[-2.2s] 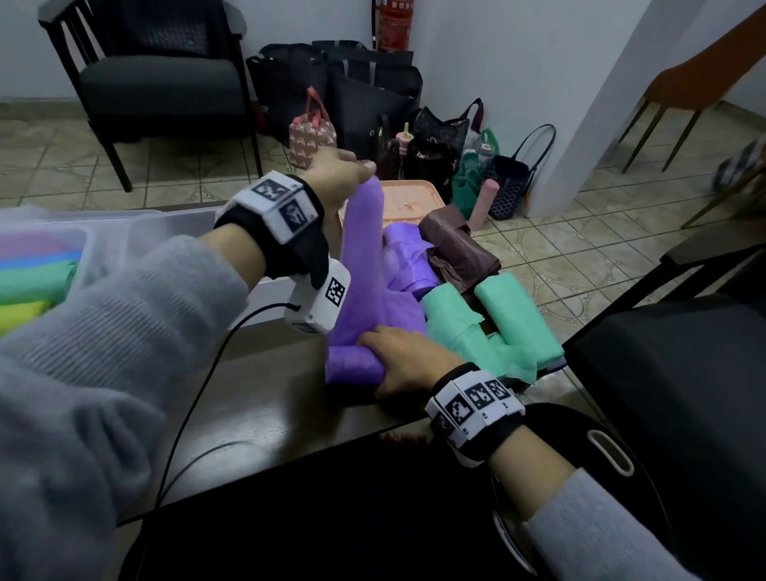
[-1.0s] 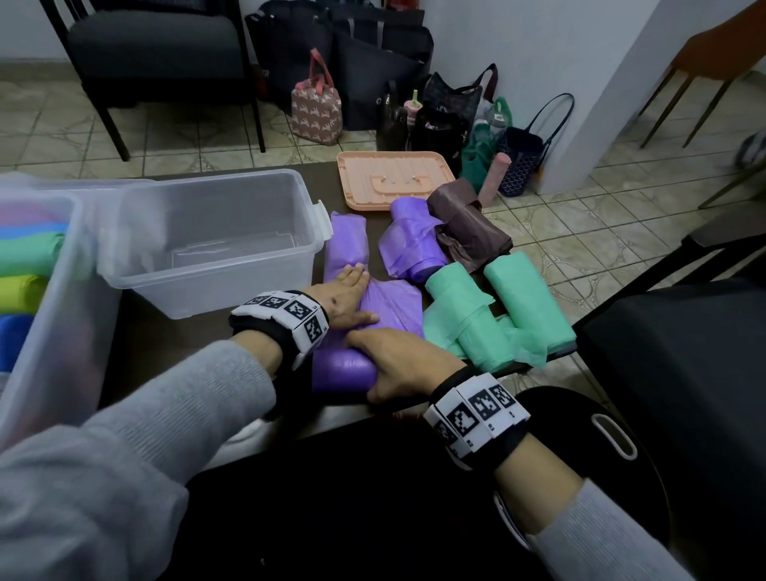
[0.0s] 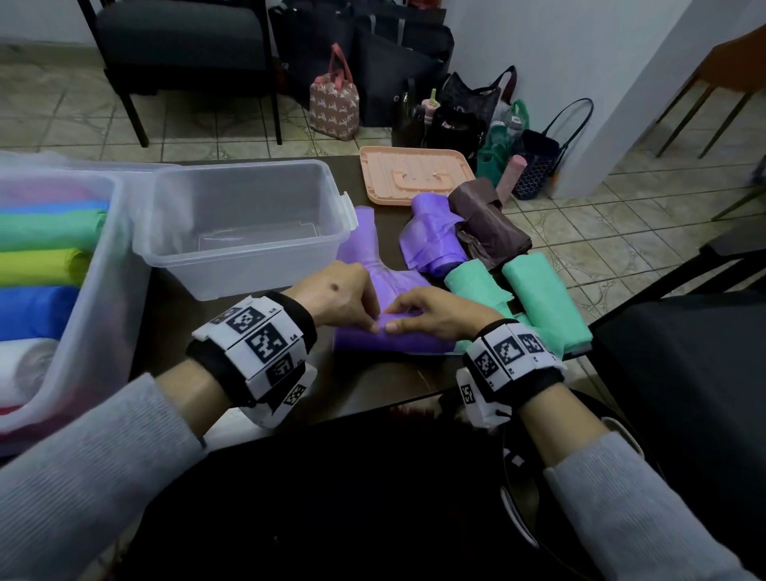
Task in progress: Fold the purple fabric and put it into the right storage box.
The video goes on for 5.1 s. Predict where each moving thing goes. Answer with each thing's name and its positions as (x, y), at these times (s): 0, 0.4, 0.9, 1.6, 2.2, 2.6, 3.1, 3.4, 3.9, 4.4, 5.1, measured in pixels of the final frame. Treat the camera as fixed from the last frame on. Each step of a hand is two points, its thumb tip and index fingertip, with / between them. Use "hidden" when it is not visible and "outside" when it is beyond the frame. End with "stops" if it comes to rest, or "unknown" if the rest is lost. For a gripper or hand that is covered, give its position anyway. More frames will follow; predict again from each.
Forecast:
purple fabric roll: (388, 317) (377, 310) (375, 303) (375, 320) (364, 312) (363, 312) (364, 307) (363, 307) (360, 311) (339, 318) (203, 216)
left hand: (376, 328)/(377, 312) (359, 326)/(373, 299) (363, 330)/(370, 291) (356, 319)/(368, 295) (351, 336)/(358, 312) (348, 319)/(352, 284) (348, 313)/(355, 288) (347, 318)/(351, 288) (339, 313)/(352, 286) (301, 246)/(284, 269) (202, 292)/(174, 280)
right hand: (384, 329)/(382, 319) (373, 335)/(386, 301) (372, 317)/(379, 291) (372, 332)/(378, 317) (357, 319)/(370, 308) (370, 325)/(362, 295) (361, 327)/(368, 293) (366, 320)/(362, 291) (346, 328)/(361, 312) (334, 337)/(346, 311) (210, 245)/(219, 207)

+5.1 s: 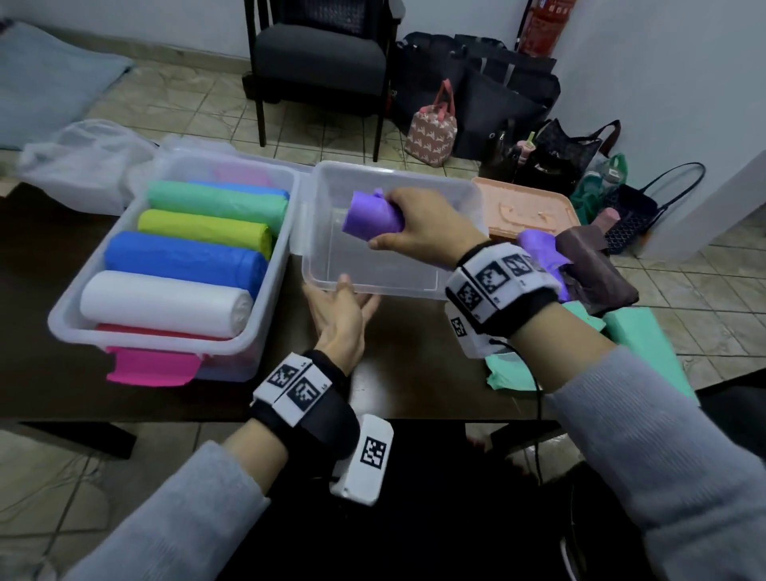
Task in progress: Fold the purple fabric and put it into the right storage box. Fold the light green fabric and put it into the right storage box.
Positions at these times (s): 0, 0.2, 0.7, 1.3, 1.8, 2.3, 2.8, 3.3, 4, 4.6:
purple fabric roll: (383, 218) (363, 249) (349, 269) (380, 275) stops
light green fabric roll: (579, 316) (579, 316) (579, 316) (579, 316) (579, 316) (585, 358) (553, 352) (577, 300) (516, 350) (527, 352)
left hand: (343, 280)/(318, 265) (344, 289)/(317, 266) (346, 289)/(324, 270) (349, 249)/(319, 243) (420, 285)/(408, 287) (499, 360)/(471, 324) (488, 351)/(463, 325) (512, 287)/(527, 319) (504, 325)/(496, 324) (526, 301)/(507, 293)
right hand: (368, 241)/(378, 212) (358, 266)/(368, 241) (345, 272)/(350, 249) (472, 246)/(479, 224) (529, 286)/(524, 267) (590, 347)/(594, 352) (531, 359)/(557, 339) (560, 290)/(551, 275) (521, 383)/(513, 340) (499, 402)/(497, 361)

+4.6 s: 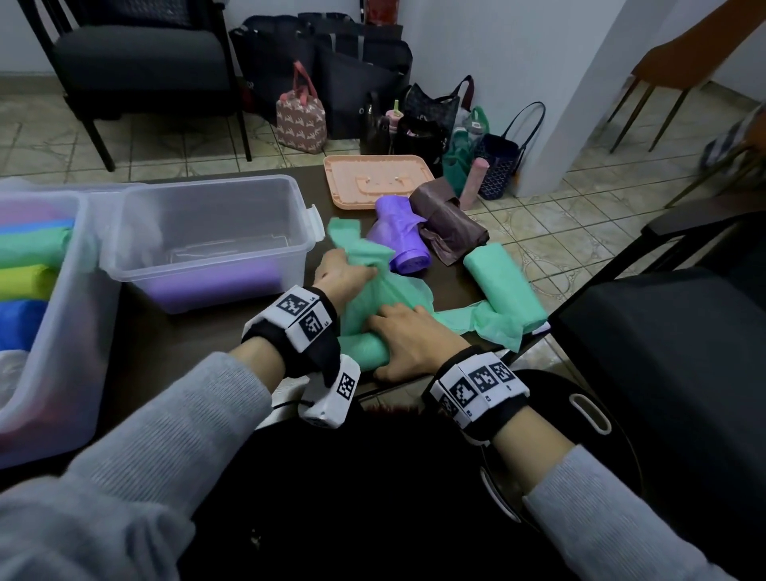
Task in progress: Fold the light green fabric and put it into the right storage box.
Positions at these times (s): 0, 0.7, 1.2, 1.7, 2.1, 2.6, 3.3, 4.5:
light green fabric roll: (373, 317) (369, 318) (371, 340) (367, 339) (368, 342) (369, 337) (369, 319) (357, 323)
left hand: (379, 267)/(365, 264) (350, 189)/(326, 172) (381, 309)/(360, 278) (375, 307)/(358, 271) (372, 307)/(358, 271) (374, 300)/(365, 262) (358, 349)/(356, 307) (336, 347)/(341, 307)
right hand: (374, 371)/(368, 332) (372, 389)/(364, 346) (381, 395)/(370, 344) (383, 373)/(366, 334) (372, 389)/(369, 341) (367, 367)/(375, 328) (359, 310)/(380, 324) (355, 356)/(361, 313)

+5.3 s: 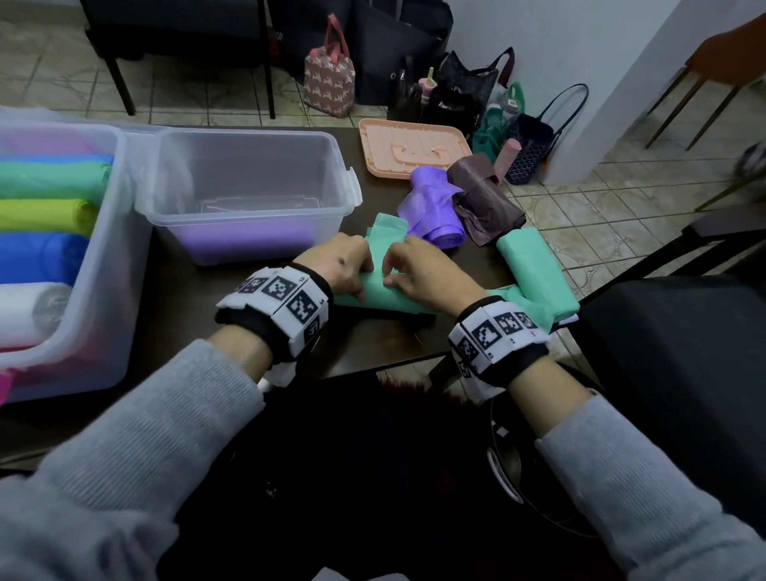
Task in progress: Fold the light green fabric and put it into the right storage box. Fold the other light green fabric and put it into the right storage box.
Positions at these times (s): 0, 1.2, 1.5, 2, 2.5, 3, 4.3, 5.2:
light green fabric roll: (382, 287) (376, 304) (377, 302) (367, 306) (350, 268) (239, 188) (251, 203) (251, 203)
left hand: (363, 299)/(369, 266) (358, 307)/(368, 282) (349, 305)/(367, 278) (347, 280)/(317, 267) (210, 208)/(165, 217) (220, 251)/(177, 231) (215, 227)/(167, 223) (215, 209)/(204, 242)
right hand: (385, 282)/(386, 267) (367, 314)/(375, 292) (361, 318)/(374, 285) (357, 329)/(368, 294) (335, 292)/(343, 255) (225, 211)/(241, 180) (338, 173)/(338, 142) (331, 180)/(338, 159)

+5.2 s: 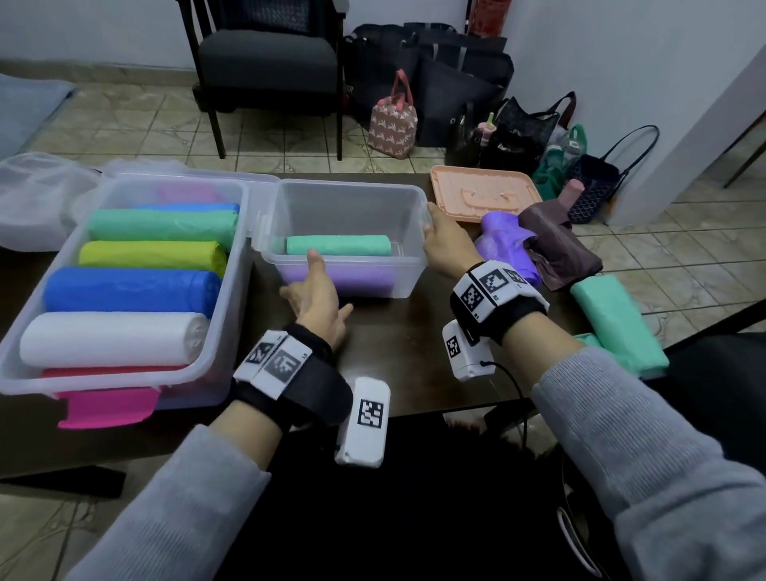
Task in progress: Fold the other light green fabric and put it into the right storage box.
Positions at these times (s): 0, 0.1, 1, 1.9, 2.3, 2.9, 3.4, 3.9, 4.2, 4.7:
light green fabric roll: (618, 325) (618, 325) (570, 333) (531, 289) (523, 313) (495, 321) (510, 329) (507, 341) (503, 341) (514, 329)
left hand: (314, 251)/(297, 279) (337, 274)/(323, 292) (465, 349)/(442, 315) (475, 284)/(500, 332) (500, 303)/(492, 312) (480, 281)/(477, 280) (488, 235)/(484, 229) (492, 298)/(461, 288) (476, 311)/(464, 303) (504, 242)/(497, 248)
right hand: (415, 227)/(419, 207) (434, 222)/(439, 201) (544, 332)/(573, 317) (517, 260)/(508, 265) (527, 280)/(573, 250) (494, 375)/(482, 329) (480, 386)/(473, 341) (480, 388)/(469, 339) (481, 387)/(474, 342) (479, 388)/(477, 351)

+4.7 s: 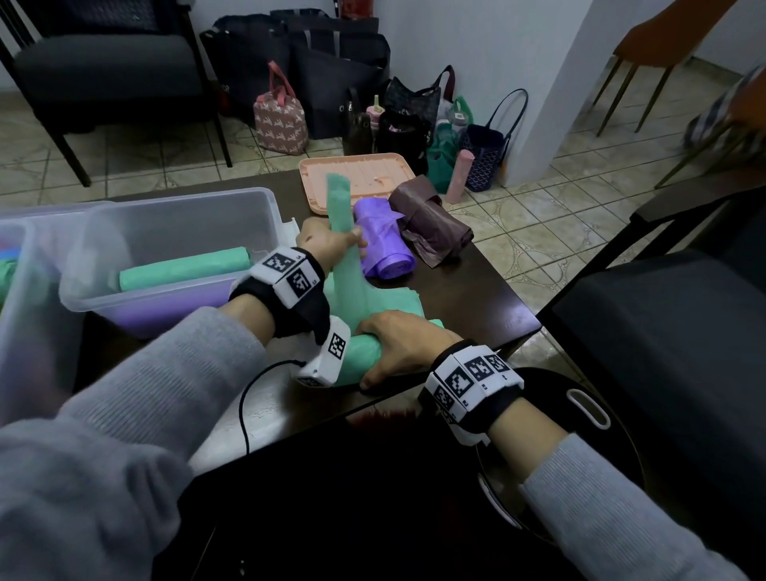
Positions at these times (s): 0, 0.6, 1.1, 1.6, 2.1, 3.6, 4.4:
light green fabric roll: (363, 323) (364, 339) (357, 334) (352, 346) (351, 340) (343, 329) (345, 343)
left hand: (363, 230)/(360, 237) (362, 297)/(358, 289) (366, 309)/(334, 271) (361, 309)/(332, 270) (351, 295)/(338, 263) (317, 365)/(336, 312) (316, 350)/(333, 319)
right hand: (360, 387)/(358, 347) (360, 387)/(355, 342) (372, 369)/(330, 324) (353, 400)/(337, 356) (350, 380)/(342, 330) (341, 334)/(353, 315) (340, 353)/(336, 328)

